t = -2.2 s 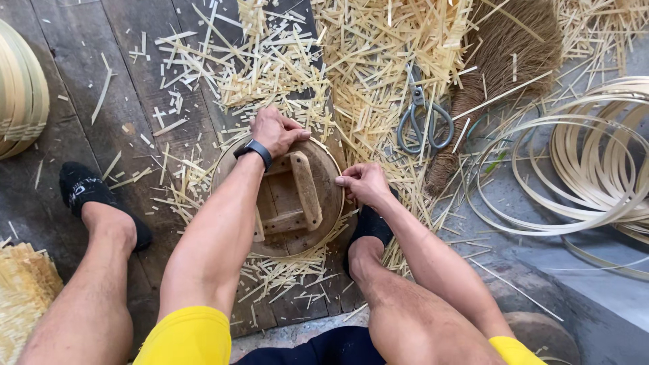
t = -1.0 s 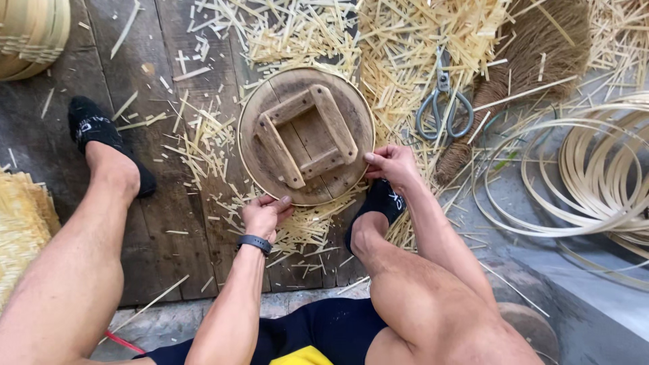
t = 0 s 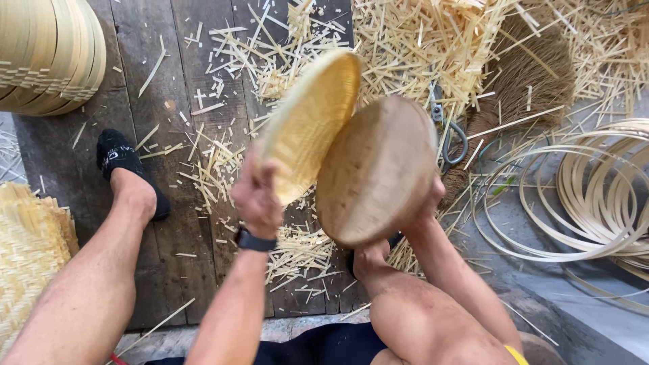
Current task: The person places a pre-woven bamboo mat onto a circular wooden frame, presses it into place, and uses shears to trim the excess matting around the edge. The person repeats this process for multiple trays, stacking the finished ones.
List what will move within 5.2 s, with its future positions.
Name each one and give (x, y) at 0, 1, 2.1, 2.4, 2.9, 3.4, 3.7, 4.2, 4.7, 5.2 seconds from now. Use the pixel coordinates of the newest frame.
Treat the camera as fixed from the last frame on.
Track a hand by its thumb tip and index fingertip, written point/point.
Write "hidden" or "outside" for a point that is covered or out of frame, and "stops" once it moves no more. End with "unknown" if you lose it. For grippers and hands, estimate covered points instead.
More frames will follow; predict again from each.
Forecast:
round wooden mold: (377, 170) hidden (259, 141) stops
round woven bamboo tray: (307, 127) (283, 138) outside outside hidden hidden hidden hidden hidden hidden
square woven bamboo mat: (25, 253) (25, 253) (25, 253) (25, 253) (25, 253) outside outside outside outside (117, 112)
left hand: (268, 173)/(267, 142) (325, 175)/(323, 131) outside outside outside (22, 267)/outside outside (8, 275)/outside outside (32, 316)/(44, 318)
right hand: (440, 157)/(402, 134) (353, 174)/(361, 183) (350, 179)/(353, 175) (348, 177)/(353, 173) (350, 176)/(355, 172) (351, 174)/(355, 169) (352, 172)/(355, 168) (354, 173)/(357, 170) (350, 172)/(352, 168) (361, 162)/(354, 162)

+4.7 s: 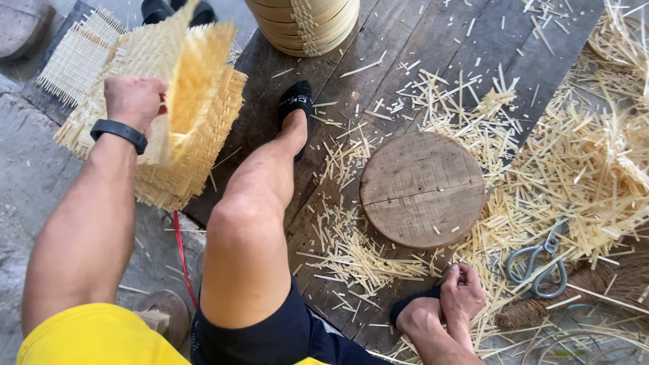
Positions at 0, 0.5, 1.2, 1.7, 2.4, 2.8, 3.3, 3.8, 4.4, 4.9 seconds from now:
square woven bamboo mat: (167, 86) (372, 113) (423, 219) (426, 213) (432, 205) (462, 217) (434, 207) (430, 208) (466, 233) (431, 203)
left hand: (156, 80)/(156, 84) (325, 187)/(322, 193) (377, 194)/(369, 193) (381, 181)/(370, 175) (384, 187)/(377, 182) (408, 220)/(404, 221) (423, 175)/(405, 130) (378, 201)/(368, 195) (421, 263)/(427, 256) (376, 194)/(369, 166)
right hand: (455, 267)/(457, 266) (478, 267)/(467, 262) (484, 262)/(489, 261) (476, 267)/(481, 267) (419, 242)/(434, 215) (419, 244)/(436, 215) (425, 242)/(448, 217) (427, 240)/(445, 216) (418, 245)/(430, 219) (418, 245)/(430, 219)

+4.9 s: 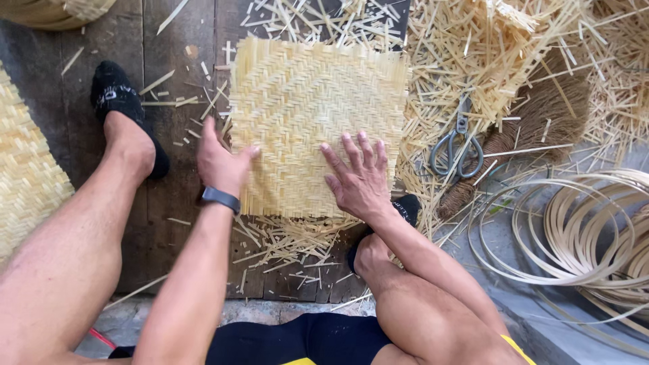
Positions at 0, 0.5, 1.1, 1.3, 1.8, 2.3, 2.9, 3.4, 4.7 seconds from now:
thin bamboo hoop: (548, 230) (548, 230) (548, 230) (548, 230) (536, 233) (558, 240) (421, 249) (404, 298) (353, 180)
left hand: (255, 148)/(225, 121) (323, 189)/(327, 145) (315, 187)/(320, 137) (314, 186)/(317, 135) (332, 159)/(322, 111) (508, 227)/(517, 186) (401, 162)/(370, 193) (356, 145)/(371, 214) (262, 77)/(254, 110)
right hand: (326, 178)/(324, 146) (392, 139)/(393, 137) (498, 206)/(512, 206) (476, 254)/(491, 247) (456, 255)/(465, 247) outside/(643, 272) (537, 176)/(508, 176) (366, 199)/(423, 195) (484, 151)/(467, 130)

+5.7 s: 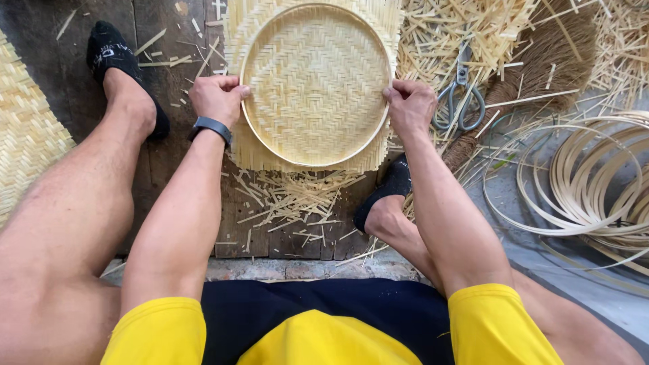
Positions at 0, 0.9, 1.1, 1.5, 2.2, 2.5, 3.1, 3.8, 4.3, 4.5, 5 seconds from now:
square woven bamboo mat: (312, 81) (312, 81) (312, 81) (312, 81) (315, 75) (324, 71) (325, 90) (320, 101) (324, 105) (319, 106) (323, 92)
thin bamboo hoop: (316, 85) (316, 85) (315, 86) (310, 93) (317, 91) (317, 90) (322, 100) (318, 107) (323, 110) (319, 110) (323, 96)
left hand: (245, 89)/(239, 79) (246, 88)/(242, 84) (244, 80)/(242, 74) (243, 91)/(238, 87) outside outside outside/(332, 5) outside/(320, 14) (259, 26)/(262, 68) (257, 28)/(261, 70) (229, 61)/(232, 76)
right hand: (386, 90)/(391, 81) (383, 88)/(388, 81) (384, 90)/(387, 83) (379, 95)/(384, 87) (285, 163)/(293, 109) (282, 134)/(292, 83) (369, 3)/(367, 20) (393, 28)/(371, 51) (281, 6)/(303, 21) (278, 12)/(298, 22) (498, 132)/(512, 124)

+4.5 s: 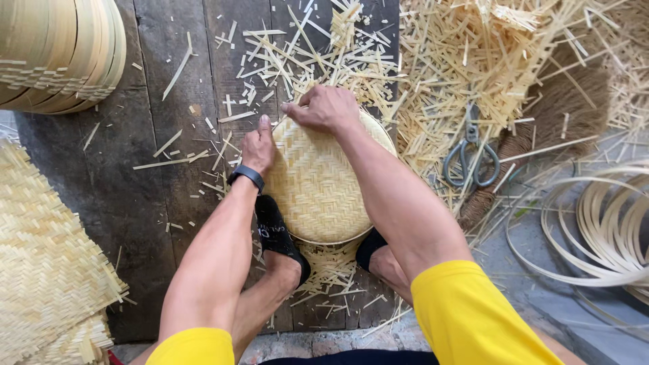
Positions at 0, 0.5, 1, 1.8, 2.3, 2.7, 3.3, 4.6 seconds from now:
round wooden mold: hidden hidden hidden (346, 170) (344, 177) (339, 178) (339, 170) (331, 178)
grey metal shears: (472, 149) (472, 149) (472, 149) (472, 149) (472, 149) (458, 139) (423, 183) (405, 163)
left hand: (264, 117)/(271, 148) (240, 151)/(244, 160) (243, 158)/(252, 162) (286, 158)/(265, 150) (320, 190)/(308, 154) (369, 172)/(324, 144) (364, 196)/(366, 149) (362, 205)/(346, 161)
right hand: (282, 112)/(302, 110) (510, 240)/(524, 224) (398, 178)/(394, 176) (408, 167)/(417, 151) (359, 181)/(363, 145) (442, 161)/(461, 148) (428, 198)/(443, 197) (424, 166)/(433, 161)

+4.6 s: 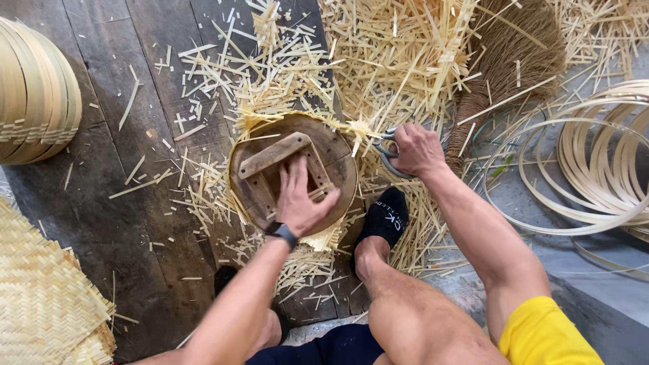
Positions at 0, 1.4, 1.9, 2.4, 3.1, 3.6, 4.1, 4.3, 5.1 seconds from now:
grey metal shears: (380, 144) (362, 138) (341, 132) (344, 130) (370, 139) (367, 141) (368, 134) (347, 133) (354, 130)
left hand: (329, 194)/(304, 155) (323, 221)/(318, 170) (298, 227)/(316, 182) (335, 189)/(298, 150) (318, 218)/(319, 169) (324, 190)/(289, 164) (334, 198)/(304, 162) (332, 203)/(308, 164) (310, 233)/(315, 182)
right hand: (391, 142)/(400, 135) (381, 136)/(385, 126) (375, 131)/(374, 120) (370, 132)/(374, 121) (385, 141)/(390, 132) (378, 145)/(388, 132) (378, 145)/(391, 130) (364, 145)/(380, 129) (365, 140)/(377, 125)

